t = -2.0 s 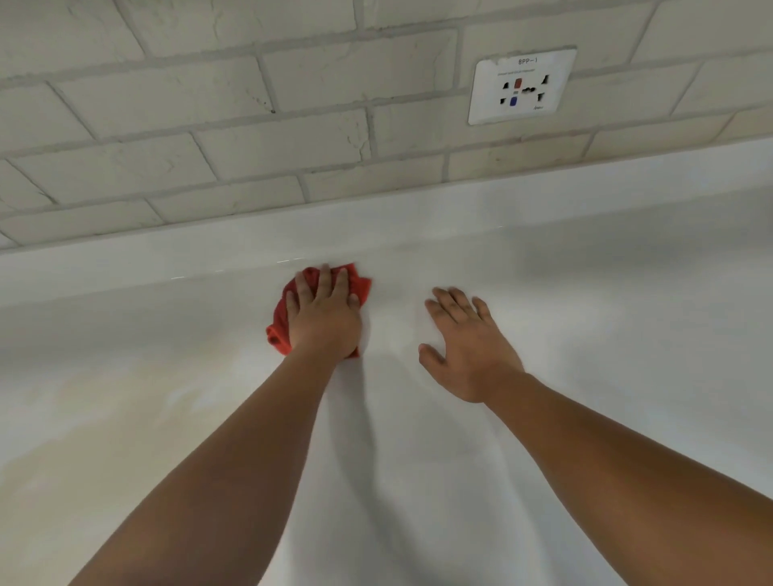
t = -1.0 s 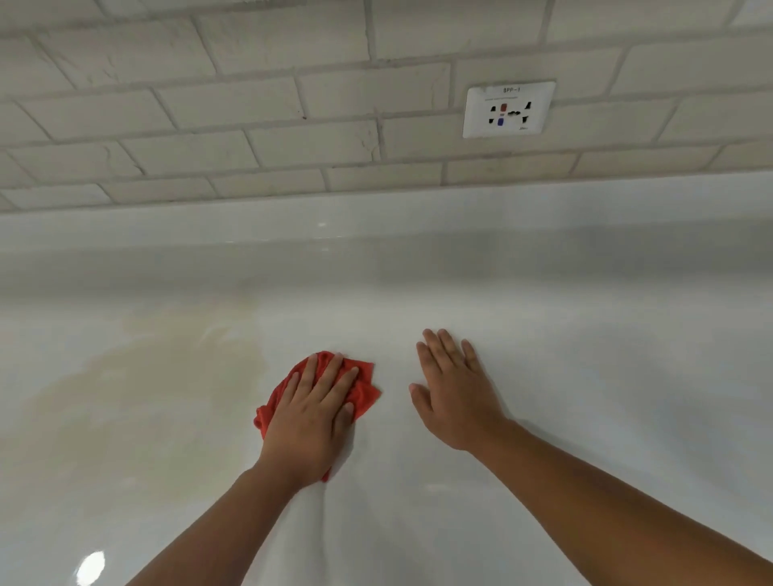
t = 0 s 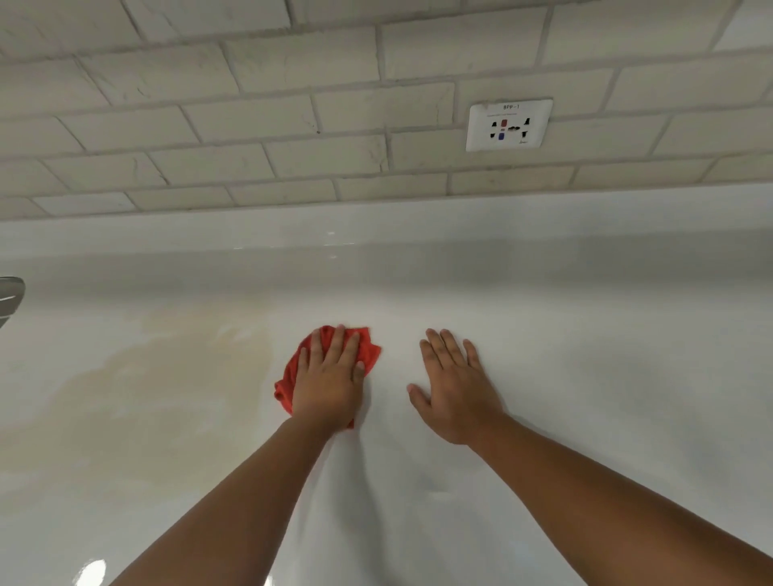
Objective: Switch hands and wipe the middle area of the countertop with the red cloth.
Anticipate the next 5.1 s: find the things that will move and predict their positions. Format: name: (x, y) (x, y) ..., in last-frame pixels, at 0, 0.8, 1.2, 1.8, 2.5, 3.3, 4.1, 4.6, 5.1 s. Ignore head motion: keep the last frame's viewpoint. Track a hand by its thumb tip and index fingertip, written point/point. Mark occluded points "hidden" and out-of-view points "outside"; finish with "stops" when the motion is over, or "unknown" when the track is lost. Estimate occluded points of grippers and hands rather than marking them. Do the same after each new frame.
red cloth: (327, 372) (251, 446) (260, 391) (251, 373) (269, 369) (273, 383) (254, 381) (278, 328) (242, 304)
left hand: (359, 358)/(353, 329) (278, 455)/(299, 414) (289, 389)/(299, 355) (279, 366)/(287, 335) (296, 366)/(306, 335) (300, 386)/(314, 353) (278, 384)/(294, 356) (304, 322)/(311, 296) (267, 294)/(267, 274)
right hand: (414, 384)/(427, 342) (329, 383)/(341, 351) (312, 391)/(340, 351) (317, 390)/(341, 352) (317, 391)/(341, 352) (314, 390)/(340, 352) (339, 349)/(354, 328) (331, 343)/(353, 307) (323, 315)/(341, 284)

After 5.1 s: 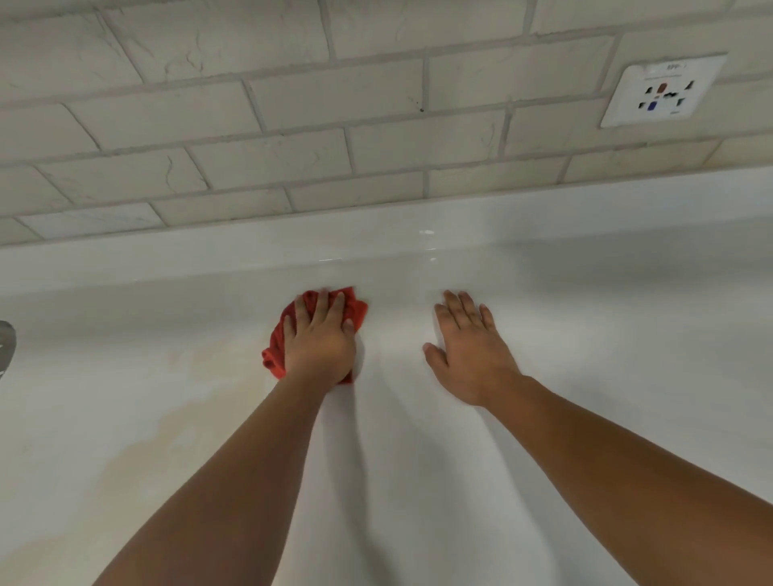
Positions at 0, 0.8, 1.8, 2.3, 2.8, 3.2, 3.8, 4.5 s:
red cloth: (314, 333) (366, 326) (326, 316) (377, 327) (390, 359) (461, 432) (484, 454) (373, 518)
left hand: (347, 319)/(338, 293) (399, 321)/(398, 291) (355, 308)/(356, 285) (411, 321)/(409, 291) (427, 345)/(414, 312) (501, 444)/(501, 401) (526, 459)/(518, 407) (414, 515)/(407, 456)
right hand: (429, 341)/(440, 300) (429, 340)/(444, 292) (428, 341)/(442, 296) (461, 315)/(450, 297) (566, 407)/(560, 356) (581, 410)/(562, 356) (580, 412)/(563, 363) (550, 439)/(529, 382)

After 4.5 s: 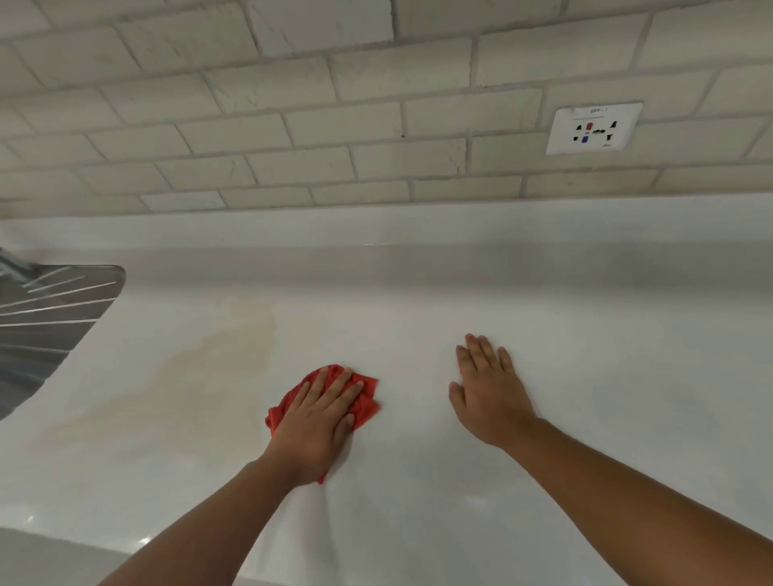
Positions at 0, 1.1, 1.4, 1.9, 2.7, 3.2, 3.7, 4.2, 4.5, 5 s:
red cloth: (321, 412) (261, 482) (235, 448) (200, 455) (237, 461) (213, 449) (205, 450) (211, 477) (246, 431) (217, 440)
left hand: (349, 415)/(356, 381) (292, 491)/(312, 446) (266, 444)/(278, 404) (225, 458)/(251, 412) (270, 460)/(280, 416) (246, 443)/(257, 404) (234, 449)/(255, 409) (236, 485)/(259, 442) (278, 416)/(278, 381) (247, 427)/(251, 393)
right hand: (456, 381)/(462, 348) (327, 484)/(360, 428) (311, 473)/(333, 426) (297, 489)/(332, 429) (301, 484)/(333, 429) (298, 489)/(332, 429) (297, 491)/(332, 431) (326, 446)/(342, 422) (315, 420)/(333, 388) (320, 411)/(331, 387)

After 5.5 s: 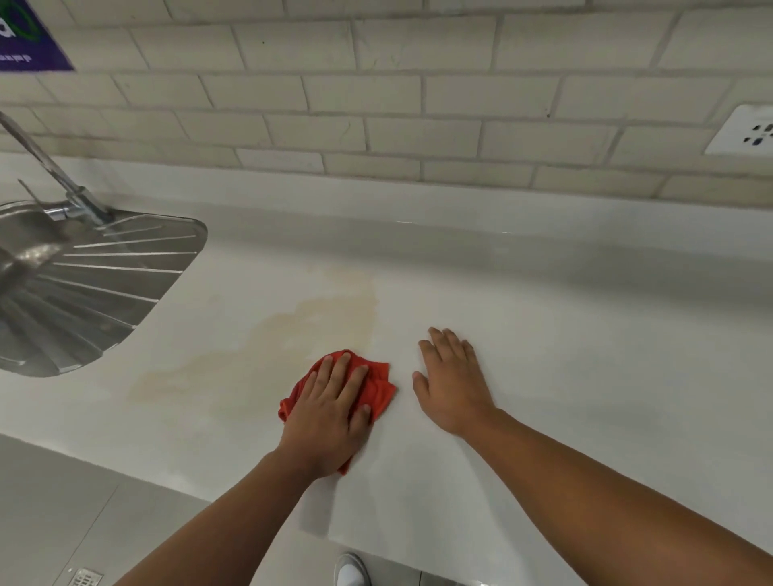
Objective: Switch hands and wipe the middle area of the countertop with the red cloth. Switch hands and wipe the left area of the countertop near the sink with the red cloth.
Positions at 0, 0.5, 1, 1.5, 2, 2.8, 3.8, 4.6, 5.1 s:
red cloth: (337, 402) (346, 378) (359, 367) (380, 340) (358, 305) (401, 304) (419, 365) (396, 397) (325, 433)
left hand: (367, 403)/(361, 364) (368, 384)/(378, 351) (385, 371)/(396, 340) (408, 340)/(413, 310) (383, 302)/(382, 277) (427, 306)/(428, 282) (447, 385)/(455, 346) (383, 379)/(397, 368) (301, 416)/(321, 407)
right hand: (417, 372)/(424, 341) (420, 370)/(436, 336) (419, 368)/(437, 332) (419, 369)/(438, 331) (419, 368)/(438, 330) (476, 345)/(496, 319) (495, 348)/(498, 319) (398, 388)/(394, 362) (311, 426)/(318, 377)

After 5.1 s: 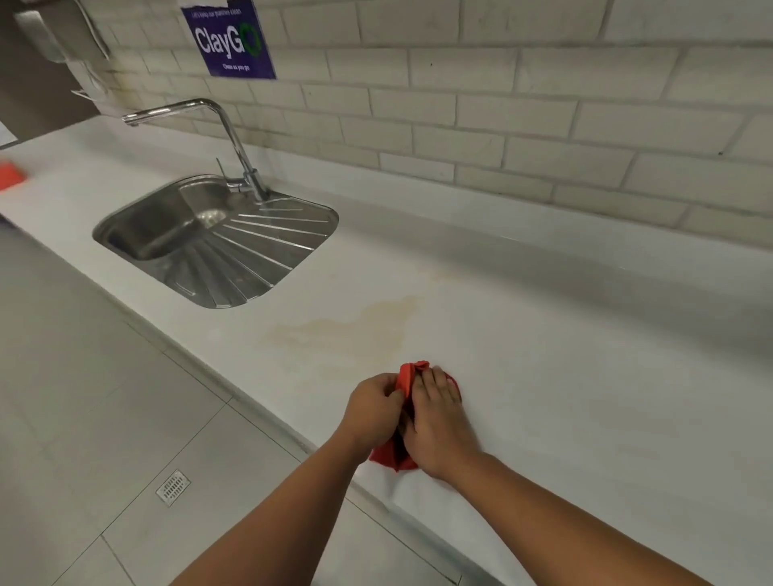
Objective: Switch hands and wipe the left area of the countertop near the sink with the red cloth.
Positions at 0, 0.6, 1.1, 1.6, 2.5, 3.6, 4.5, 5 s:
red cloth: (413, 414) (389, 395) (385, 398) (389, 405) (331, 403) (347, 377) (298, 372) (326, 347)
left hand: (397, 392)/(414, 390) (257, 345)/(269, 335) (246, 333)/(255, 314) (244, 333)/(255, 314) stops
right hand: (402, 404)/(415, 364) (365, 379)/(382, 350) (363, 379)/(385, 355) (369, 389)/(386, 361) (313, 393)/(320, 364) (328, 363)/(340, 336) (279, 364)/(284, 338) (308, 333)/(317, 310)

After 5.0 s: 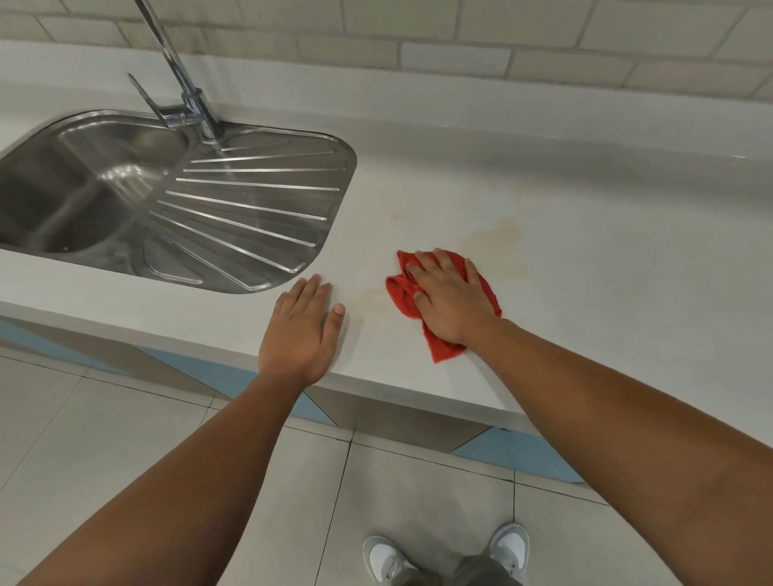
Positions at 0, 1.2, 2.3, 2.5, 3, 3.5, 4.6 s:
red cloth: (443, 300) (413, 310) (387, 309) (381, 304) (353, 274) (321, 274) (383, 297)
left hand: (336, 305)/(325, 282) (292, 311)/(277, 288) (422, 286)/(384, 265) (418, 299)/(389, 269) (393, 271)/(368, 238) (349, 282)/(348, 245) (404, 323)/(415, 281)
right hand: (418, 289)/(410, 259) (388, 308)/(370, 276) (457, 305)/(451, 289) (464, 320)/(458, 303) (472, 314)/(472, 295) (474, 338)/(489, 316) (553, 315)/(568, 290)

